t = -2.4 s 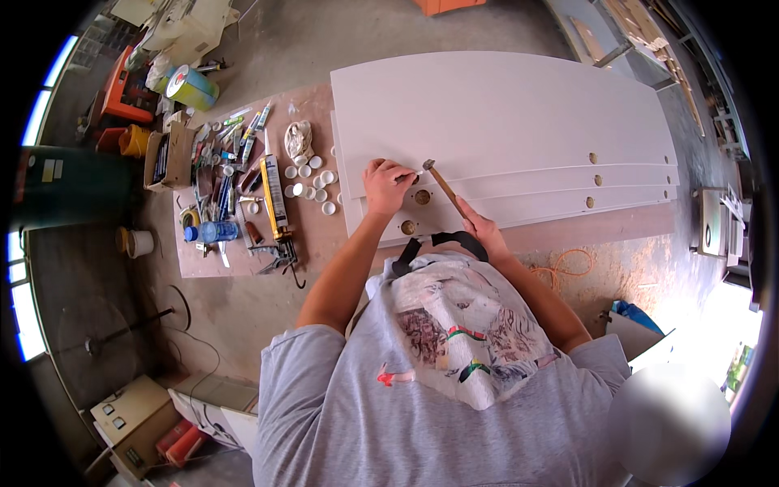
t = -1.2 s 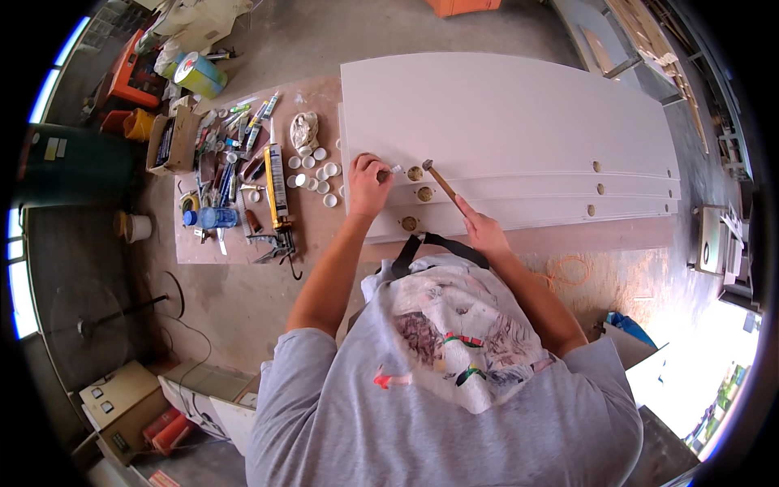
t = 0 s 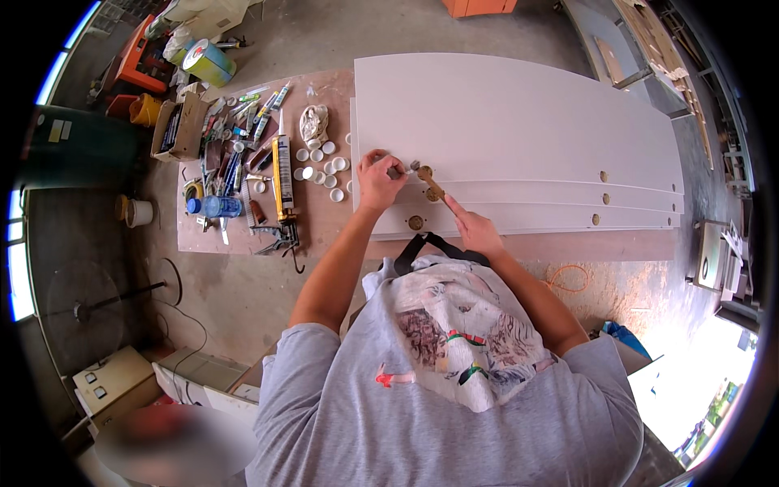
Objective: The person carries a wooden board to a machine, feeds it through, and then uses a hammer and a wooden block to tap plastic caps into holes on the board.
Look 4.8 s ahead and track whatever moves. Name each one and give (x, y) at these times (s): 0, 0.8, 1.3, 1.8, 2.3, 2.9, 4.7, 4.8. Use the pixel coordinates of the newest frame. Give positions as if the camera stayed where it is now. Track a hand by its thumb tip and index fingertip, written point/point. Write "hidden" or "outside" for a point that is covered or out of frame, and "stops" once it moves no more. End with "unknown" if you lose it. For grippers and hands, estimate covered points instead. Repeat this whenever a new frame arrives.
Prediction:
wooden-handled hammer: (436, 187) (438, 188) (476, 207) (465, 211) (470, 207) (461, 210) (450, 209) (448, 210)
strip of white plastic plugs: (400, 173) (386, 175) (435, 191) (434, 193) (436, 191) (398, 188) hidden hidden
left hand: (403, 176)/(398, 171) (386, 179)/(380, 173) (431, 191)/(433, 187) (434, 191)/(434, 189) (434, 191)/(434, 189) (401, 190)/(398, 187) (410, 198)/(412, 195) (409, 199)/(411, 196)
right hand: (457, 220)/(451, 193) (458, 220)/(450, 195) (489, 240)/(488, 215) (482, 245)/(479, 220) (484, 244)/(482, 218) (483, 245)/(476, 220) (462, 244)/(459, 219) (461, 244)/(458, 220)

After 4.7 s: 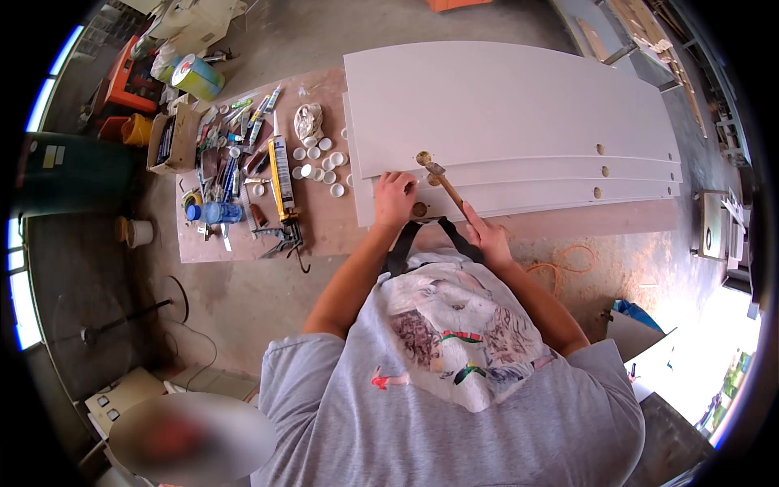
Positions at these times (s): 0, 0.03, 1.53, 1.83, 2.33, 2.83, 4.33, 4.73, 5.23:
wooden-handled hammer: (452, 192) (450, 193) (455, 219) (450, 223) (450, 222) (438, 218) (437, 222) (526, 209) (609, 182)
strip of white plastic plugs: hidden hidden (421, 208) (412, 206) (400, 209) (400, 208) hidden (402, 197) (567, 142)
left hand: (411, 185)/(412, 182) (409, 187)/(411, 183) (417, 209)/(415, 204) (411, 208)/(410, 203) (399, 209)/(398, 204) (398, 210)/(398, 205) (394, 223)/(399, 209) (405, 198)/(409, 193) (565, 141)/(565, 135)
right hand: (467, 226)/(461, 201) (467, 227)/(461, 201) (475, 250)/(469, 227) (474, 251)/(467, 227) (476, 250)/(467, 228) (462, 247)/(453, 223) (464, 247)/(452, 224) (528, 242)/(534, 219) (605, 210)/(612, 192)

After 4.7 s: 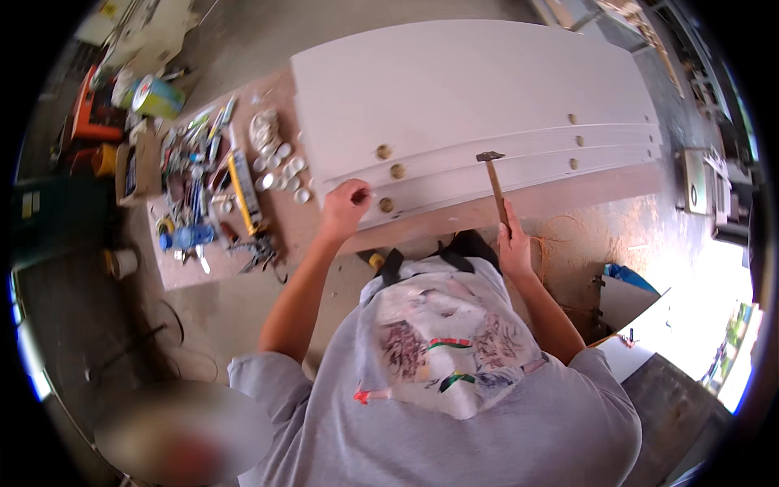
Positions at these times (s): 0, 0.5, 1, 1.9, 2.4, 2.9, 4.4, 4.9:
wooden-handled hammer: (497, 191) (583, 151) (583, 137) (583, 136) (578, 136) (580, 136) (574, 136) (589, 157)
strip of white plastic plugs: (364, 196) (534, 115) (559, 117) (560, 116) (549, 110) (547, 115) (544, 126) hidden
left hand: (367, 197)/(371, 191) (532, 114)/(531, 108) (557, 115)/(558, 109) (557, 114)/(559, 107) (551, 111)/(549, 102) (546, 117)/(545, 107) (544, 125)/(545, 114) (558, 138)/(562, 132)
right hand: (503, 225)/(506, 200) (583, 181)/(588, 161) (589, 169)/(592, 148) (589, 167)/(592, 145) (587, 169)/(589, 148) (589, 167)/(590, 145) (580, 168)/(583, 146) (592, 186)/(596, 166)

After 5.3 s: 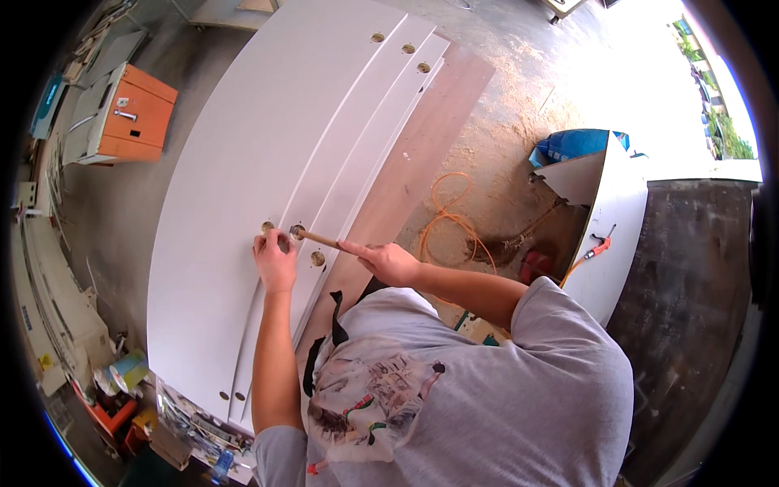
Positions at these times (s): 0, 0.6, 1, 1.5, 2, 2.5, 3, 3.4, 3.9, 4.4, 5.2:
wooden-handled hammer: (324, 241) (316, 244) (317, 244) (315, 242) (311, 245) (325, 242) (351, 204) (324, 212) (321, 312) (315, 346) (265, 380)
strip of white plastic plugs: hidden hidden hidden hidden hidden hidden hidden hidden hidden (240, 442) (257, 420)
left hand: (289, 243)/(282, 236) (288, 244)/(277, 237) (286, 245)/(276, 237) (267, 267)/(254, 252) (268, 268)/(253, 251) (282, 254)/(263, 235) (347, 244)/(328, 213) (260, 339)/(236, 338) (247, 446)/(246, 447) (250, 446)/(250, 446) (269, 420)/(260, 416)
right hand: (363, 261)/(342, 239) (361, 263)/(338, 244) (361, 264)/(338, 244) (362, 263)/(337, 246) (360, 263)/(336, 245) (365, 262)/(344, 243) (382, 236)/(370, 215) (347, 229)/(344, 230) (333, 323)/(343, 322) (327, 352)/(332, 350) (281, 391)/(281, 386)

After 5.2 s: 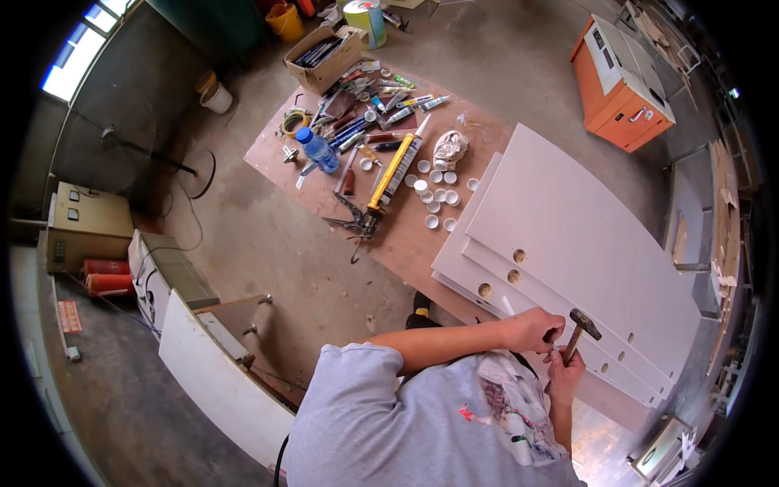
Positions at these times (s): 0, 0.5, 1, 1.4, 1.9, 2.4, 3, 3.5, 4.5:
wooden-handled hammer: (573, 342) (620, 368) (559, 358) (549, 345) (538, 336) (553, 341) (593, 394) (581, 418) (580, 422)
strip of white plastic plugs: (509, 308) (587, 374) hidden hidden hidden hidden (570, 411) (566, 419) (559, 434)
left hand: (548, 348)/(549, 337) (422, 165)/(418, 161) (354, 112)/(349, 112) (360, 94)/(358, 95) (384, 84)/(383, 84) (512, 190)/(514, 193) (561, 308)/(561, 307) (595, 349)/(592, 346) (618, 339)/(614, 336)
right hand: (555, 352)/(556, 350) (609, 371)/(610, 371) (545, 370)/(541, 374) (537, 354)/(534, 360) (524, 346)/(522, 351) (542, 353)/(541, 358) (582, 400)/(580, 402) (573, 421)/(570, 421) (572, 424)/(570, 426)

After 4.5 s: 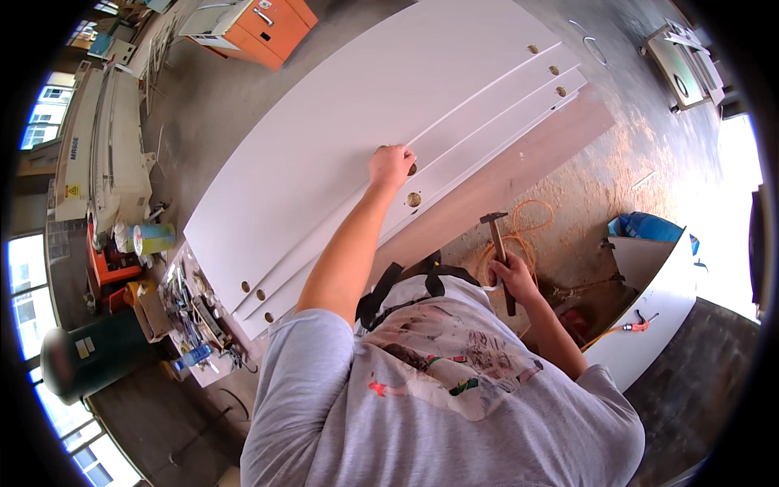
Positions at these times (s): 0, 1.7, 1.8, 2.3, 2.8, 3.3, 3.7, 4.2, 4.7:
wooden-handled hammer: (499, 248) (441, 173) (442, 173) (436, 173) (453, 193) (454, 209) (437, 208) (438, 203) (451, 191)
strip of white plastic plugs: (489, 287) (376, 226) (379, 224) hidden hidden hidden hidden (395, 227) (431, 221)
left hand: (413, 156)/(409, 158) (375, 221)/(380, 217) (376, 219)/(382, 216) (394, 198)/(392, 196) (417, 189)/(414, 190) (419, 192)/(417, 189) (394, 216)/(390, 204) (397, 227)/(395, 224) (427, 224)/(432, 216)
right hand: (491, 261)/(493, 265) (459, 201)/(447, 175) (458, 203)/(446, 176) (453, 201)/(443, 175) (466, 220)/(461, 192) (469, 238)/(463, 211) (461, 234)/(448, 209) (461, 229)/(450, 204) (439, 215)/(439, 212)

